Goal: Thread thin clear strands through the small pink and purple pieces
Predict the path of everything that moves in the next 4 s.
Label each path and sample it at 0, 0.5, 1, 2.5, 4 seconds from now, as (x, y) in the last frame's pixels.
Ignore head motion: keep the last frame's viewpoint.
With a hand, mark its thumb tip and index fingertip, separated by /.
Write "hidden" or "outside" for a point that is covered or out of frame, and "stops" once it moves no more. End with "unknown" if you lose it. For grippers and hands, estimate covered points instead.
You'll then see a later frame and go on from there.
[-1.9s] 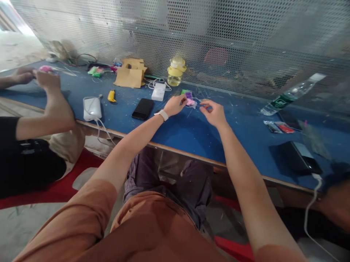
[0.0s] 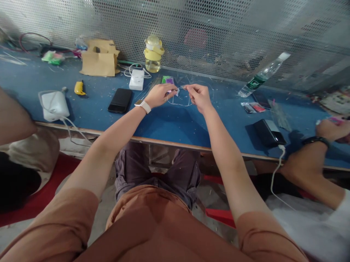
thin clear strand: (179, 104) (181, 106) (181, 105) (180, 86) (182, 88)
left hand: (175, 92)/(177, 93) (177, 93)/(179, 95) (176, 91)/(178, 93) (174, 84)/(172, 95) (164, 83)/(164, 84)
right hand: (188, 85)/(183, 89) (186, 88)/(183, 92) (190, 84)/(184, 91) (189, 85)/(185, 89) (194, 80)/(194, 89)

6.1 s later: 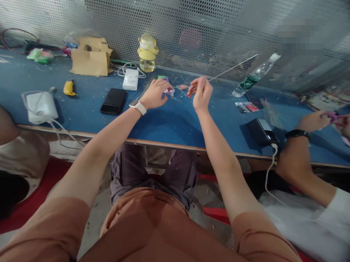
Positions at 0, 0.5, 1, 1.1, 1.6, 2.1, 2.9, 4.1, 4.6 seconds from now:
thin clear strand: (211, 79) (206, 80) (175, 80) (175, 80) (174, 84) (174, 84) (173, 81) (179, 77) (181, 78)
left hand: (166, 98)/(172, 92) (162, 92)/(166, 89) (164, 85)/(165, 87) (162, 85)/(166, 87) (164, 88)/(167, 88) (169, 89)/(169, 85) (170, 91)/(168, 88) (171, 92)/(170, 91) (172, 91)/(174, 90)
right hand: (205, 76)/(189, 84) (196, 79)/(184, 88) (183, 85)/(179, 89) (181, 87)/(177, 91) (176, 91)/(173, 92) (171, 95)/(170, 92) (169, 93)/(170, 93) (173, 91)/(173, 85) (174, 90)/(175, 83)

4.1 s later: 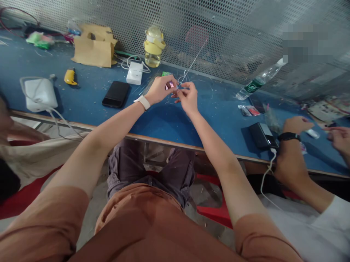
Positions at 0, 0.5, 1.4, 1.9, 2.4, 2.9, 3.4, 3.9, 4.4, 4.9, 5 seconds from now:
thin clear strand: (185, 74) (186, 75) (187, 79) (187, 81) (187, 82) (184, 79) (184, 79) (184, 76) stops
left hand: (175, 89)/(175, 88) (176, 89)/(178, 87) (175, 93)/(176, 91) (173, 92)/(176, 91) (176, 92)/(178, 92) (175, 86)/(178, 85) (173, 85)/(176, 83) (176, 83)/(170, 83) (175, 75)/(170, 78) stops
right hand: (178, 88)/(178, 82) (179, 87)/(180, 81) (189, 80)/(189, 75) (189, 80)/(188, 77) (197, 78)/(195, 76) (195, 80)/(191, 75) (196, 78)/(189, 75) (199, 77)/(194, 77) (198, 77)/(193, 79) (198, 74)/(191, 78) (198, 74)/(191, 77)

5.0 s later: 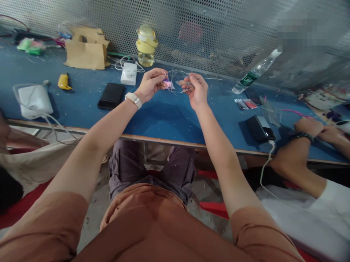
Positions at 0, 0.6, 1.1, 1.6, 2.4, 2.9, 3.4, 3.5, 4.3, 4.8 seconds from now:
left hand: (168, 73)/(165, 75) (166, 75)/(166, 76) (169, 75)/(171, 77) (167, 76)/(167, 78) (160, 65)/(157, 73) (170, 76)/(170, 74) (172, 77)/(169, 75) stops
right hand: (192, 70)/(186, 74) (191, 73)/(185, 77) (189, 73)/(186, 77) (187, 75)/(184, 78) (188, 72)/(184, 74) (185, 77)/(180, 75) stops

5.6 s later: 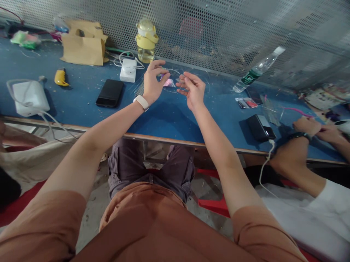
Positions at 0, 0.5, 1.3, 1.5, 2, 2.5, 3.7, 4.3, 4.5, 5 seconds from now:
thin clear strand: (174, 71) (173, 71) (172, 74) (171, 73) (171, 74) (172, 72) (174, 76) (174, 79) (174, 82) (174, 96)
left hand: (172, 73)/(169, 75) (171, 65)/(166, 76) (167, 68)/(167, 74) (167, 70)/(166, 74) (167, 71)/(166, 75) (172, 71)/(167, 77) (175, 79)/(171, 79) (173, 82)/(168, 80) (170, 86)/(167, 81) (170, 83)/(169, 84)

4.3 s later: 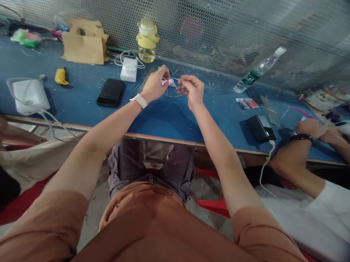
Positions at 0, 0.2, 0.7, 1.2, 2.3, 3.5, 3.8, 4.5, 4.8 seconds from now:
thin clear strand: (175, 79) (175, 81) (175, 96) (175, 98) (175, 98) (175, 99) (175, 99) (175, 102) (174, 102)
left hand: (173, 82)/(169, 80) (170, 85)/(168, 80) (171, 82)/(170, 83) (174, 83)/(170, 81) (176, 84)/(168, 81) (173, 82)/(168, 87) stops
right hand: (181, 77)/(179, 78) (180, 77)/(179, 78) (182, 74)/(180, 77) (184, 72)/(182, 79) (187, 72)/(183, 76) (181, 76)/(183, 77) (184, 75)/(184, 76) stops

